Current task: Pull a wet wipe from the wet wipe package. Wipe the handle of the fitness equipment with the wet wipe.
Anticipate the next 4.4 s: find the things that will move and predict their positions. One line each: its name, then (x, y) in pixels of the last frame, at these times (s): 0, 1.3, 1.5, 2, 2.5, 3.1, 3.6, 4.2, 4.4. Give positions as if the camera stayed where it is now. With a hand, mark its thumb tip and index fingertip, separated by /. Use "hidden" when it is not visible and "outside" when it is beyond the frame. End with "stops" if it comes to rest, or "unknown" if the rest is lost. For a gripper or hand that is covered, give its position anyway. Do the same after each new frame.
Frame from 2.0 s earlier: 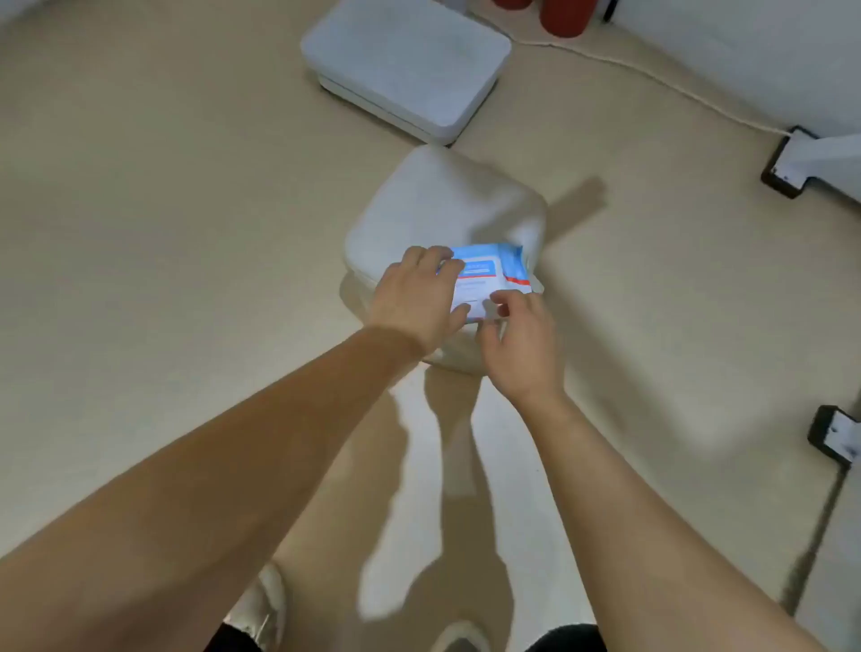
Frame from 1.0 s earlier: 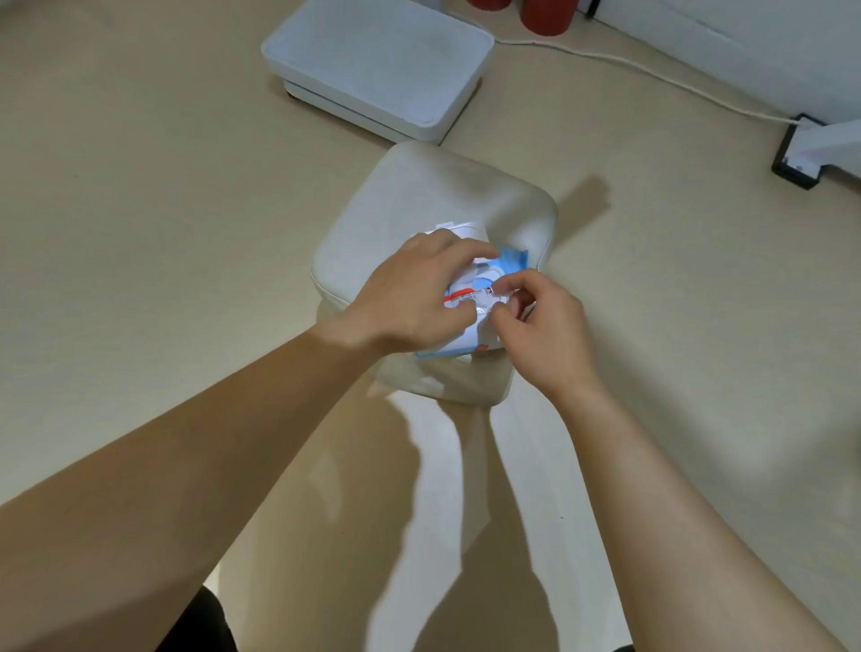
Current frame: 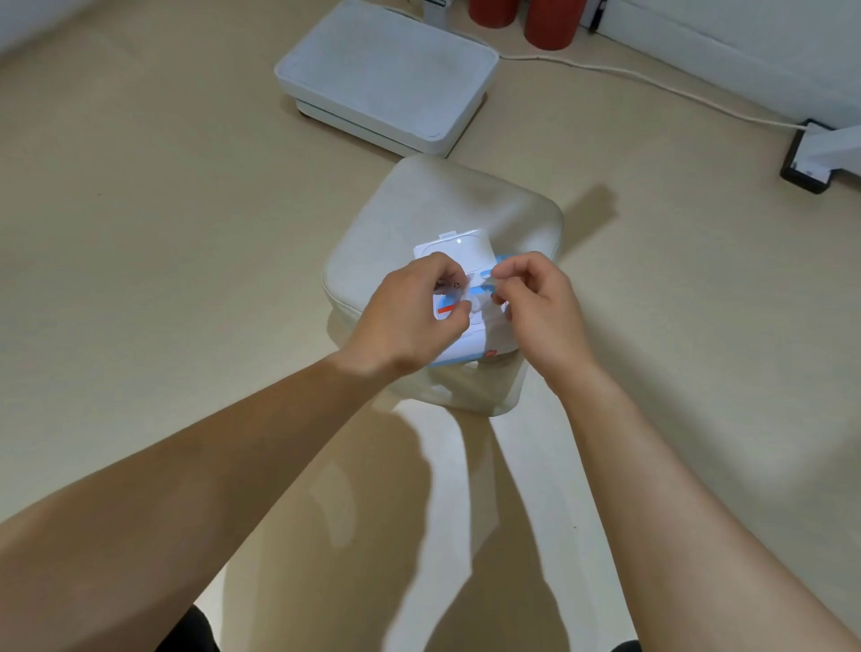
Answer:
blue and white wet wipe package: (474, 313) (468, 318) (478, 310) (470, 305) (466, 310) (495, 275) stops
white wet wipe: hidden (475, 283) (515, 240) (520, 339) (506, 347) (629, 300) hidden hidden hidden
left hand: (459, 303)/(458, 291) (438, 313)/(450, 310) (444, 316)/(453, 308) (469, 335)/(468, 320) (437, 280)/(426, 219) (579, 255)/(584, 272) unknown
right hand: (506, 284)/(491, 273) (504, 251)/(500, 254) (550, 219)/(543, 223) (507, 314)/(497, 316) (507, 329)/(490, 324) (636, 276)/(642, 246) unknown

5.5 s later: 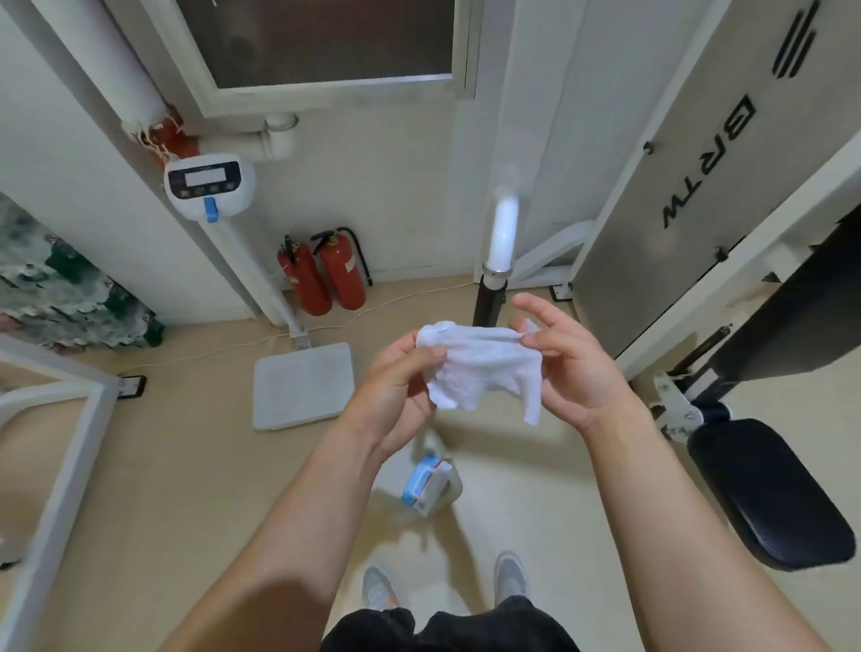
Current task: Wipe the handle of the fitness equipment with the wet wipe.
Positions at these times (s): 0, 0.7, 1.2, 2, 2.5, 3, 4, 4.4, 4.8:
white wet wipe: (483, 363) (493, 332) (514, 361) (518, 369) (506, 348) (493, 305) (476, 298) (495, 310) (475, 305)
left hand: (447, 354)/(460, 334) (467, 303)/(455, 294) (482, 319)/(489, 319) (493, 350)/(493, 341) (450, 300)/(456, 301) (435, 297)/(437, 297) (458, 232)/(473, 246) (528, 251)/(501, 263) (526, 244)/(498, 256)
right hand: (517, 345)/(509, 302) (534, 325)/(547, 296) (529, 317)/(517, 319) (510, 329)/(517, 329) (522, 363)/(535, 353) (549, 290)/(542, 285) (455, 299)/(469, 298) (471, 296)/(479, 304) (463, 309)/(475, 313)

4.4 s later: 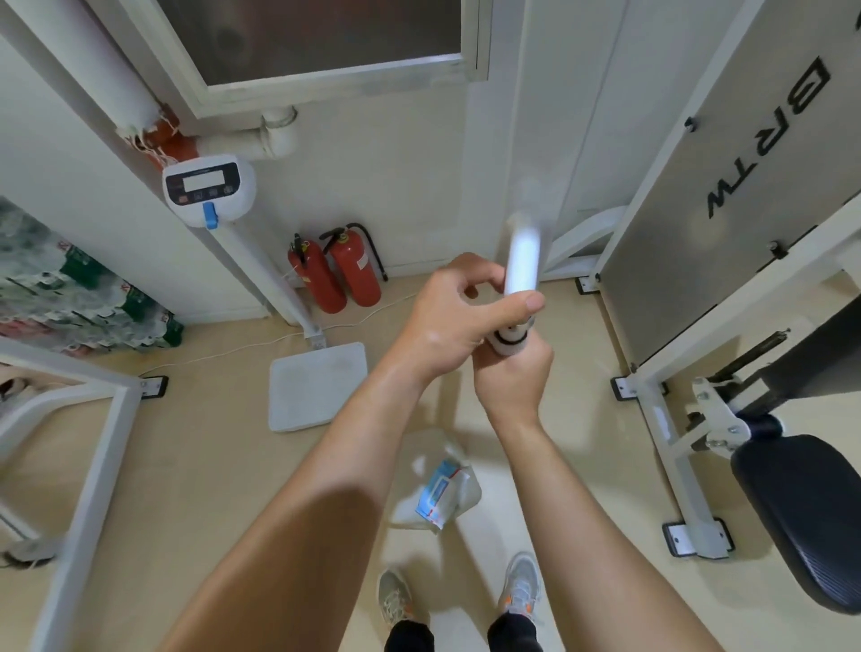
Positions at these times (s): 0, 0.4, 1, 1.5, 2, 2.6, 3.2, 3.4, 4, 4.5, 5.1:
white wet wipe: (503, 348) (481, 339) (488, 369) (517, 350) (527, 327) (487, 372) (483, 367) (490, 345) (468, 401) (379, 321) (388, 145)
left hand: (541, 292)/(509, 298) (539, 281)/(506, 288) (543, 281)/(511, 294) (560, 287)/(524, 302) (555, 288)/(526, 300) (543, 282)/(513, 294) (532, 278)/(502, 291) (538, 280)/(505, 289) (518, 278)/(495, 294) (360, 298)/(365, 299) (396, 118)/(387, 115)
right hand: (475, 330)/(484, 341) (467, 343)/(481, 349) (468, 367)/(486, 379) (494, 328)/(501, 345) (487, 312)/(494, 322) (473, 377)/(487, 369) (467, 369)/(487, 374) (477, 345)/(490, 342) (456, 387)/(462, 400) (401, 299)/(381, 302) (389, 185)/(437, 184)

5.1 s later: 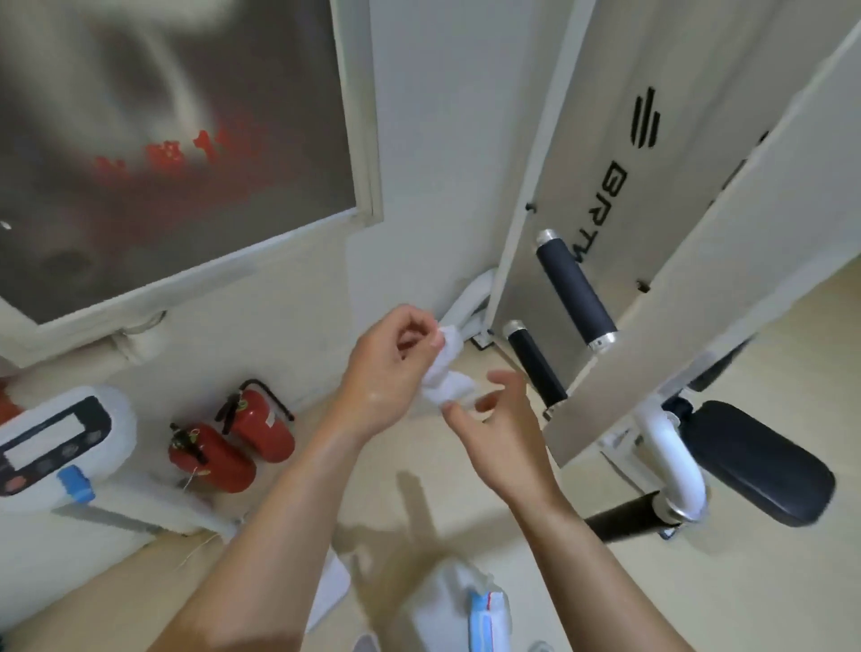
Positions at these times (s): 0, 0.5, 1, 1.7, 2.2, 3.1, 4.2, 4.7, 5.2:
white wet wipe: (445, 368) (555, 290) (582, 302) (588, 340) (585, 321) (581, 292) (580, 303) (550, 292) (571, 285)
left hand: (437, 335)/(437, 340) (621, 234)/(622, 228) (564, 288)/(597, 297) (562, 358)/(587, 342) (577, 327)/(582, 322) (552, 277)/(563, 274) (537, 299)/(532, 246) (526, 273)/(514, 255) (548, 281)/(554, 290)
right hand: (447, 401)/(481, 375) (514, 336)/(517, 330) (605, 391)/(690, 371) (628, 325)/(719, 331) (629, 337)/(718, 345) (631, 333)/(718, 345) (750, 329)/(708, 331) (581, 276)/(582, 293) (600, 244)/(596, 219)

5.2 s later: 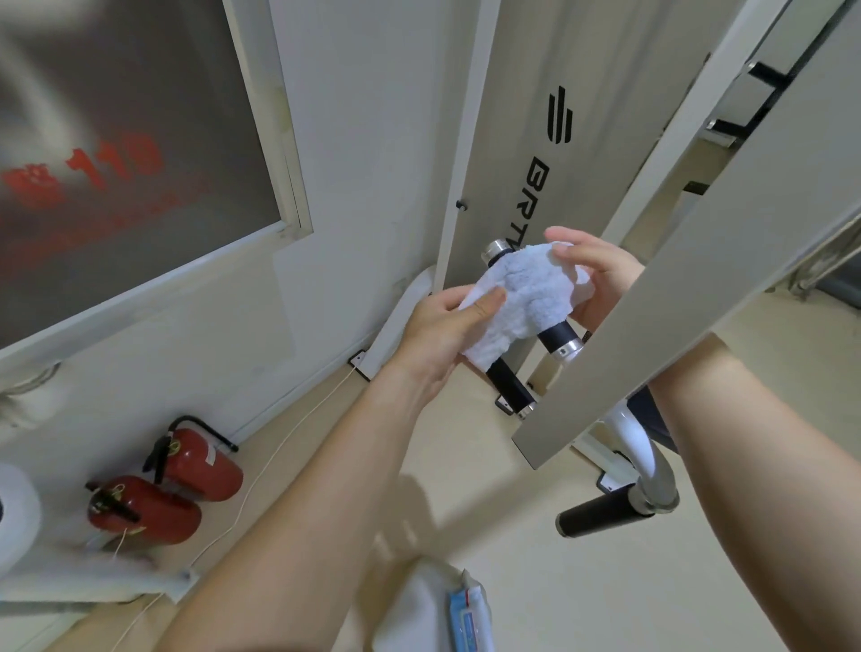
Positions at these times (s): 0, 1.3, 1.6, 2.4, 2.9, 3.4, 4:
white wet wipe: (522, 296) (521, 297) (523, 295) (546, 330) (519, 292) (496, 274) (522, 293)
left hand: (498, 294)/(505, 300) (498, 224)/(522, 265) (539, 251)/(536, 265) (557, 275)/(545, 299) (503, 228)/(522, 265) (467, 193)/(503, 227) (535, 237)/(522, 256)
right hand: (547, 257)/(538, 228) (679, 315)/(652, 335) (685, 307)/(643, 319) (703, 304)/(649, 316) (690, 301)/(638, 314) (679, 307)/(617, 316) (689, 308)/(647, 312)

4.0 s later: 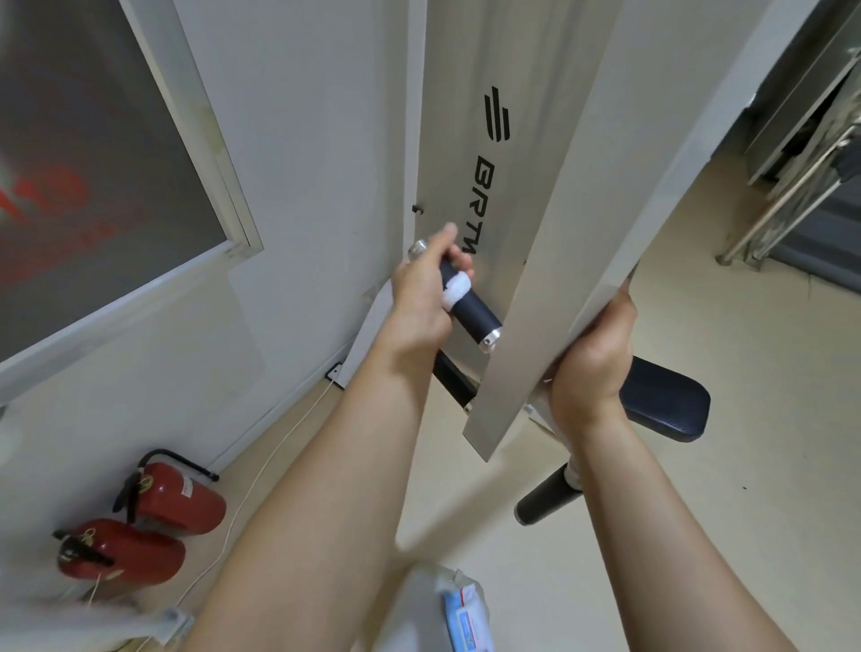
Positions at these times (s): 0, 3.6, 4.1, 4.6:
white wet wipe: (456, 288) (476, 317) (474, 318) (479, 312)
left hand: (462, 232)/(452, 251) (457, 329)/(461, 336) (463, 321)/(464, 332) (470, 333)/(478, 300)

